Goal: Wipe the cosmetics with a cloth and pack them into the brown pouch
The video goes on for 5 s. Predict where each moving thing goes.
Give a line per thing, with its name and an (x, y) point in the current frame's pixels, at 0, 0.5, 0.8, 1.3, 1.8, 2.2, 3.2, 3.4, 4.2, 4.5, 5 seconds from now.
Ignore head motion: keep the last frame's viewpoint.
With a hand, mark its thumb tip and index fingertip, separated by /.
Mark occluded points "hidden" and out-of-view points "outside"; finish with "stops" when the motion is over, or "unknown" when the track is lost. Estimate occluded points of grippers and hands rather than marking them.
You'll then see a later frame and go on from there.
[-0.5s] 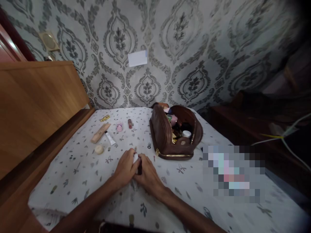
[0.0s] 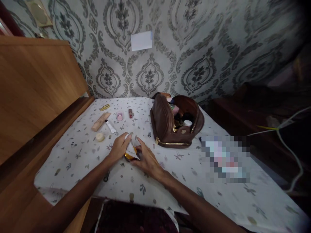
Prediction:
red cosmetic jar with gold lid: (133, 154) (136, 152) (143, 147) (136, 156) (142, 147) (142, 143) (145, 148) (153, 146) (142, 141) (145, 143) (150, 151)
white wiping cloth: (131, 149) (132, 155) (139, 151) (138, 138) (133, 146) (134, 146) (143, 136) (149, 145) (133, 134) (137, 135) (143, 139)
left hand: (131, 135)/(130, 142) (135, 157)/(133, 145) (140, 152)/(139, 139) (143, 137)/(143, 143) (136, 134)/(145, 139) (137, 134)/(142, 138) (146, 136)/(147, 137) (149, 146)/(153, 137) (135, 132)/(138, 129) (139, 133)/(141, 132) (155, 142)/(151, 142)
right hand: (132, 163)/(137, 137) (134, 159)/(136, 142) (137, 154)/(140, 145) (133, 169)/(135, 150) (137, 154)/(143, 141) (139, 152)/(143, 136) (141, 151)/(141, 143) (143, 148)/(143, 140) (148, 141)/(146, 138) (142, 149)/(144, 136) (148, 165)/(144, 136)

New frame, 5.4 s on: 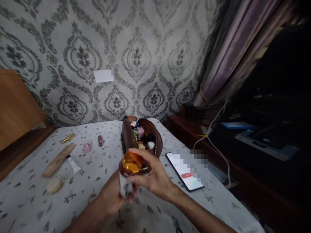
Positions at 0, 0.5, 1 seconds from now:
red cosmetic jar with gold lid: (133, 166) (146, 131) (145, 132)
white wiping cloth: (113, 181) (123, 186) (128, 192)
right hand: (126, 177)/(129, 150) (145, 136)/(143, 127) (146, 138)/(145, 129)

